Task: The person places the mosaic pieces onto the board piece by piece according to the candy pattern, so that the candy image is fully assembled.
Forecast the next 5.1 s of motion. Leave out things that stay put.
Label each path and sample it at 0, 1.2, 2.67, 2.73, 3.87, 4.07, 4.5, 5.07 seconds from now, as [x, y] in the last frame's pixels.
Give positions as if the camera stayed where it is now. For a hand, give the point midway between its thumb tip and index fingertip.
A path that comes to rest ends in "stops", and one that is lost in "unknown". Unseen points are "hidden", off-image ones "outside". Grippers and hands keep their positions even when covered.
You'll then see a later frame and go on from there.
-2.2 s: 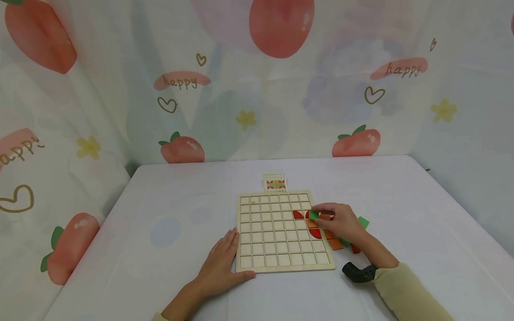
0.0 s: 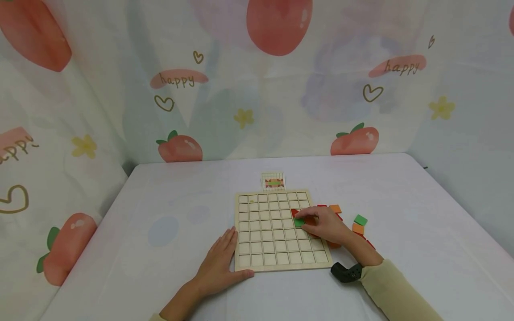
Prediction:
red quarter-circle tile: hidden [336, 217] [341, 220] [341, 219] [340, 219] [342, 218] [337, 218] [322, 223]
right hand: [306, 222] [335, 215] [349, 219] [348, 219] [348, 217] [349, 216] [343, 216] [329, 223]

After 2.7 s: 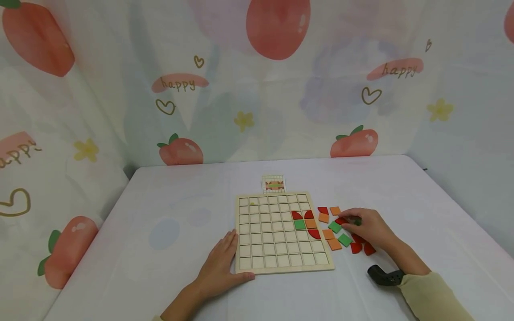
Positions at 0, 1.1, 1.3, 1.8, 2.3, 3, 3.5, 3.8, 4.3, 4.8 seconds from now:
red quarter-circle tile: [341, 221] [340, 220] [342, 220] [337, 219] [323, 225] [310, 235] [307, 234] [306, 234] stops
right hand: [349, 221] [348, 219] [349, 218] [344, 218] [329, 224] [316, 233] [313, 234] stops

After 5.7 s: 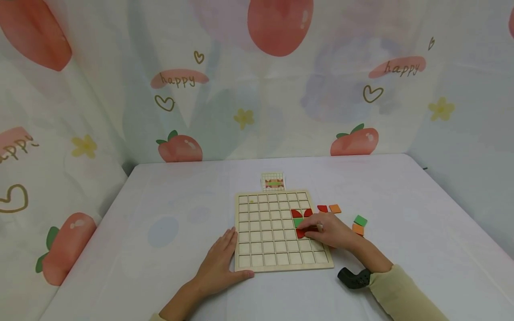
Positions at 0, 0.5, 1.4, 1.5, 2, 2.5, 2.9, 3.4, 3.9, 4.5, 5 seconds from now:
orange square tile: [335, 209] [335, 209] [335, 209] [335, 209] [335, 209] [335, 210] [335, 209] [326, 205] [312, 205] [296, 209] [290, 211]
right hand: [310, 232] [310, 230] [332, 211] [334, 210] [340, 206] [342, 207] [342, 207] [333, 204] [319, 204] [304, 208] [297, 210]

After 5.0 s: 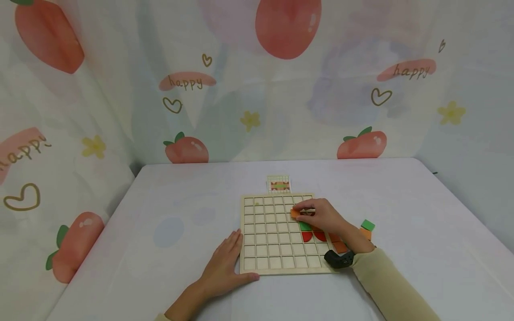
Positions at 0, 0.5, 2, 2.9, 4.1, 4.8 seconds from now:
right hand: [303, 213] [301, 215] [300, 215] [325, 212] [347, 227] [351, 225]

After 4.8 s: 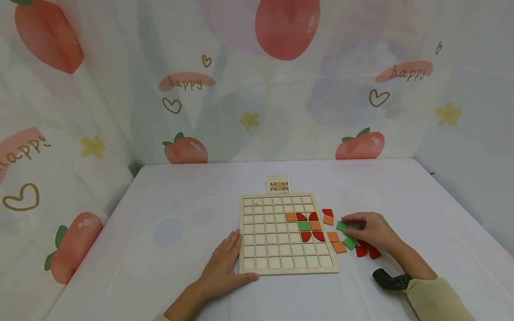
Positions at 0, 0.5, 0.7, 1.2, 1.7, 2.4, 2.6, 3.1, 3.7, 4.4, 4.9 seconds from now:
green square tile: [342, 226] [340, 223] [335, 222] [323, 221] [313, 221] [301, 223] [297, 224] [294, 225] stops
right hand: [350, 225] [349, 223] [344, 221] [331, 220] [321, 220] [308, 222] [304, 224] [302, 224] [301, 226] [302, 226] [316, 224]

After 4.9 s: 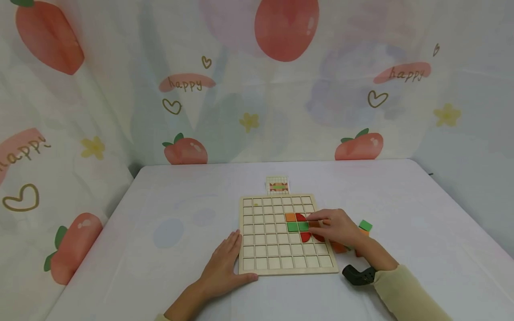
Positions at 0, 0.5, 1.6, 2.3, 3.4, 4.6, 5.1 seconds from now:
orange square tile: hidden [327, 222] [328, 220] [330, 221] [322, 220] [302, 228] [298, 232]
right hand: [315, 224] [327, 222] [335, 219] [339, 219] [331, 219] [311, 228] [307, 232]

